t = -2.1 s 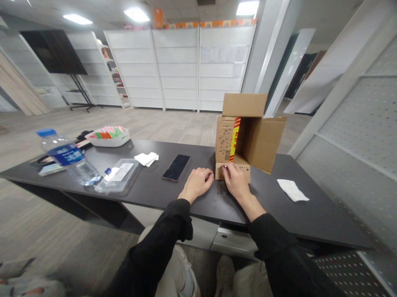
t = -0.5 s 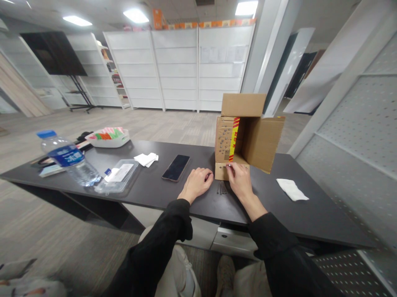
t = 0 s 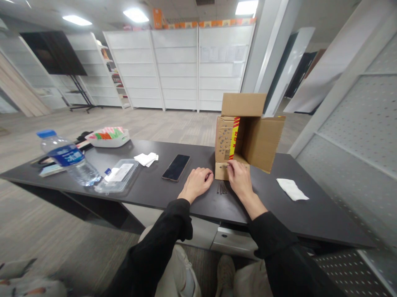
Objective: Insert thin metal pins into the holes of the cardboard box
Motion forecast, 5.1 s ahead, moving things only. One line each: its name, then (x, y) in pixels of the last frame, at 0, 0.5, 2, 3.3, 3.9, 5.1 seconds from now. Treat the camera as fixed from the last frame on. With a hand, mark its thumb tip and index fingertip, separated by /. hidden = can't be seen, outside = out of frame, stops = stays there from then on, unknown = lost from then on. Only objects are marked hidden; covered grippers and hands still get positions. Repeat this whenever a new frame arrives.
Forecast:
right hand: (229, 167)/(226, 164) (229, 167)/(225, 165) (221, 186)/(219, 185) (215, 193)/(216, 187) stops

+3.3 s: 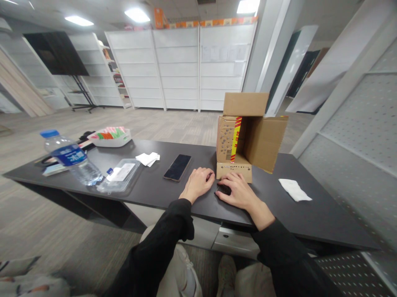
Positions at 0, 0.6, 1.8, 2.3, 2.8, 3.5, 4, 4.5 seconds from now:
thin metal pin: hidden hidden hidden hidden (221, 185) (221, 185) (223, 179) (230, 168)
right hand: (217, 193)/(218, 187) (218, 192)/(215, 188) (215, 193)/(217, 187) (217, 189)/(217, 187) (222, 178)/(220, 182) (223, 178)/(221, 179) (225, 175)/(222, 176) (230, 170)/(227, 170)

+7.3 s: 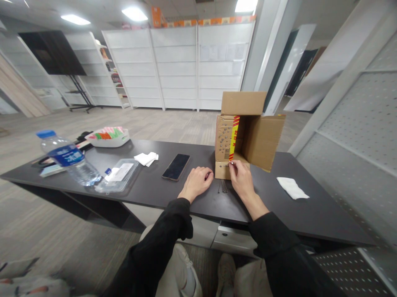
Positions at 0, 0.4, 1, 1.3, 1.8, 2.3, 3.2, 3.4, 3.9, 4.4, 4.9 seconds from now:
right hand: (231, 165)/(228, 165) (230, 165)/(227, 165) (229, 166)/(227, 166) (230, 166)/(228, 165) (231, 167)/(228, 165) (230, 169)/(228, 169) (218, 187)/(218, 184) (215, 189)/(217, 185) (218, 192)/(217, 186) (215, 193)/(214, 187) (215, 192)/(212, 185)

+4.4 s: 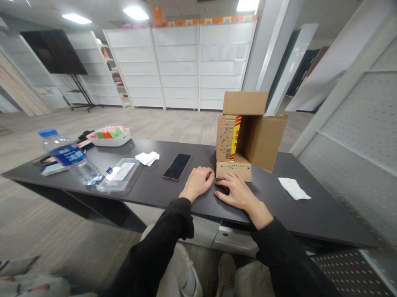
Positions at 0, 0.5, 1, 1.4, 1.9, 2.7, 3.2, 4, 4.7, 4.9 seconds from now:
right hand: (216, 193)/(215, 187) (216, 192)/(213, 184) (215, 191)/(213, 190) (216, 190)/(214, 191) (216, 190)/(217, 186) (215, 191)/(217, 186) (218, 183)/(218, 185) (237, 165)/(231, 166) (240, 162)/(235, 163) (240, 162)/(234, 163)

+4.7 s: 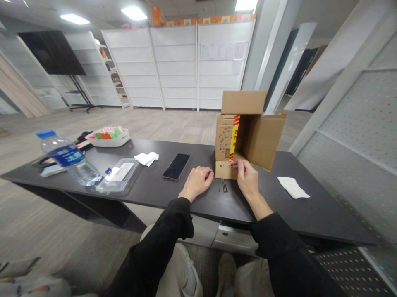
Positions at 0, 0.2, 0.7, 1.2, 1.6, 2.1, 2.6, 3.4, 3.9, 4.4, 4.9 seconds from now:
right hand: (239, 162)/(234, 163) (239, 162)/(233, 162) (236, 162)/(231, 162) (234, 163)/(230, 163) (233, 165)/(230, 164) (233, 166)/(231, 166) (233, 167)/(231, 168) (230, 168)/(227, 167) stops

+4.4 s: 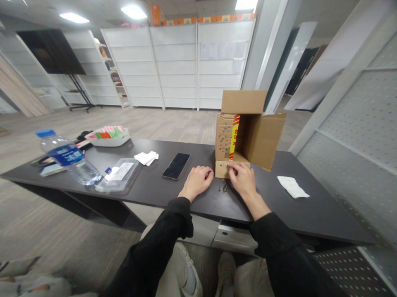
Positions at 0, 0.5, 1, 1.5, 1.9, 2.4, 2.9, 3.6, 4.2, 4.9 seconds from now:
left hand: (212, 173)/(212, 175) (212, 173)/(212, 175) (212, 173)/(212, 175) (212, 173)/(212, 176) (212, 173)/(212, 175) (212, 173)/(212, 175) (212, 173)/(212, 175) (212, 173)/(212, 176) (211, 172)/(211, 174) (206, 164)/(206, 165)
right hand: (232, 168)/(228, 166) (230, 169)/(226, 167) (229, 170)/(224, 168) (232, 170)/(226, 167) (233, 170)/(229, 167) (235, 170)/(231, 167) (236, 170)/(232, 168) (229, 175)/(225, 171) (220, 190)/(218, 181) (219, 185)/(217, 184)

